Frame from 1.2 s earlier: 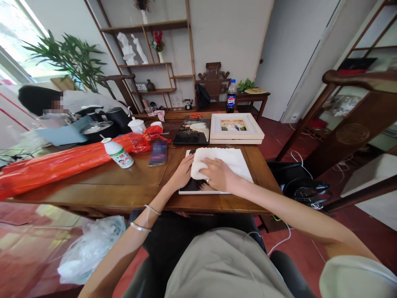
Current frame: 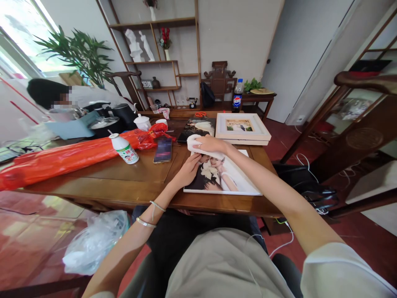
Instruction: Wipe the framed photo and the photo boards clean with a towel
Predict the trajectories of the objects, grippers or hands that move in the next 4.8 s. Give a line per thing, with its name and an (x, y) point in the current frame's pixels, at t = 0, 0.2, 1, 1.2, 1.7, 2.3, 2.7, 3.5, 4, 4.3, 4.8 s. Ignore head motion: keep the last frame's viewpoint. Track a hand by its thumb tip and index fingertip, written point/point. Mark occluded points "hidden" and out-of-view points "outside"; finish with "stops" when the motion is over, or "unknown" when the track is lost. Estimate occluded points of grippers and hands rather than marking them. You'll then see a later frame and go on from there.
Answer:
white towel: (203, 146) (213, 143) (237, 189) (240, 170) (243, 162) (240, 153) (238, 172) (229, 153) (222, 172) (222, 149) (217, 188)
right hand: (193, 146)/(194, 146) (205, 144)/(205, 143) (244, 212)/(230, 211) (246, 185)/(233, 183) (251, 177)/(235, 176) (237, 164)/(229, 160) (237, 194)/(224, 188) (222, 164)/(217, 161) (219, 191)/(210, 185) (214, 161)/(211, 156) (203, 207)/(200, 205)

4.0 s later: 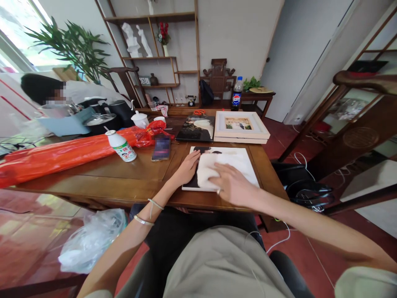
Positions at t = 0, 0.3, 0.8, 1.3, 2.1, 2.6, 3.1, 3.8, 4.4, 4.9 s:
white towel: (221, 170) (221, 147) (216, 186) (211, 148) (247, 152) (237, 186) (241, 148) (237, 158) (238, 170) (237, 151)
right hand: (218, 189)/(209, 183) (213, 160)/(210, 154) (202, 205)/(199, 203) (207, 157)/(203, 152) (241, 154)/(237, 150) (241, 208)/(228, 208) (241, 158)/(231, 154) (234, 173)/(225, 168) (235, 188)/(225, 186) (228, 163)/(225, 159)

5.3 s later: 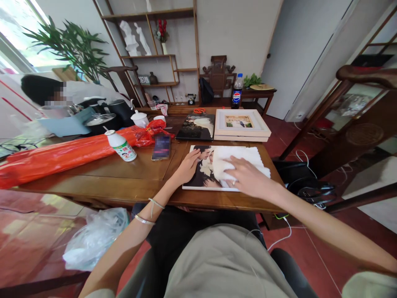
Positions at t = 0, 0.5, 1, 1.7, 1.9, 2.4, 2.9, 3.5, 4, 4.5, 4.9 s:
white towel: (238, 163) (235, 153) (225, 180) (224, 158) (222, 176) (227, 145) (217, 172) (202, 143) (248, 149) (242, 168) (240, 149)
right hand: (230, 179)/(223, 178) (225, 164)/(222, 161) (219, 209)/(211, 199) (216, 174)/(210, 170) (214, 199)/(208, 191) (216, 158)/(214, 154) (204, 190)/(204, 186) (199, 145)/(192, 144) (241, 155)/(234, 150) (241, 185)/(230, 182) (241, 161)/(231, 157)

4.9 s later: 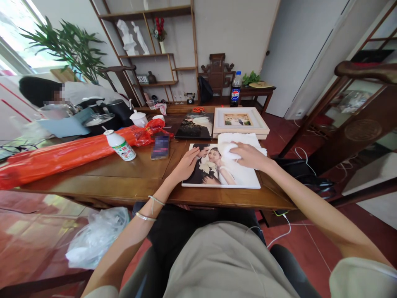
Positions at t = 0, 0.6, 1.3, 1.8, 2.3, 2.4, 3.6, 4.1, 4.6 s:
white towel: (239, 147) (240, 157) (230, 177) (237, 146) (221, 165) (231, 148) (204, 142) (227, 152) (215, 176)
right hand: (240, 158)/(230, 155) (242, 170)/(233, 170) (235, 196)/(221, 193) (228, 156)/(224, 154) (222, 184)/(210, 179) (225, 159)/(218, 158) (195, 145)/(194, 145) (218, 165)/(213, 160) (207, 195)/(200, 190)

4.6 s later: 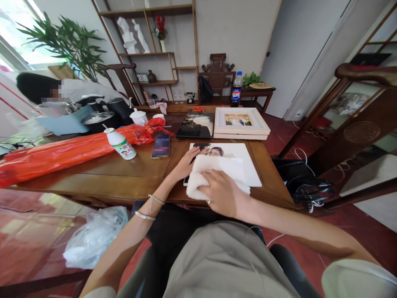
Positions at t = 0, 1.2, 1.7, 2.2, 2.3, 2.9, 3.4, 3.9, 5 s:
white towel: (216, 175) (223, 144) (226, 170) (221, 143) (221, 148) (226, 145) (229, 168) (235, 143) (245, 145)
right hand: (208, 195)/(201, 190) (216, 158)/(212, 154) (225, 190)/(213, 186) (214, 155)/(210, 154) (218, 162)/(211, 161) (223, 159)/(215, 156) (228, 188)/(216, 183) (231, 151)/(225, 148) (243, 151)/(236, 149)

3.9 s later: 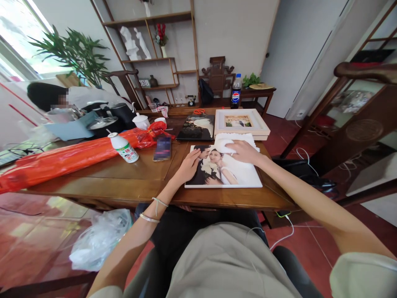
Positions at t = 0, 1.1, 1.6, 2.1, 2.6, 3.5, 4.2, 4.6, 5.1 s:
white towel: (234, 144) (245, 146) (237, 186) (242, 146) (244, 179) (227, 181) (221, 157) (219, 172) (215, 183)
right hand: (231, 152)/(225, 149) (243, 152)/(236, 150) (241, 211)/(226, 207) (239, 155)/(234, 154) (251, 200)/(235, 199) (225, 204)/(213, 197) (215, 170)/(210, 169) (213, 191)/(205, 186) (199, 199)/(200, 196)

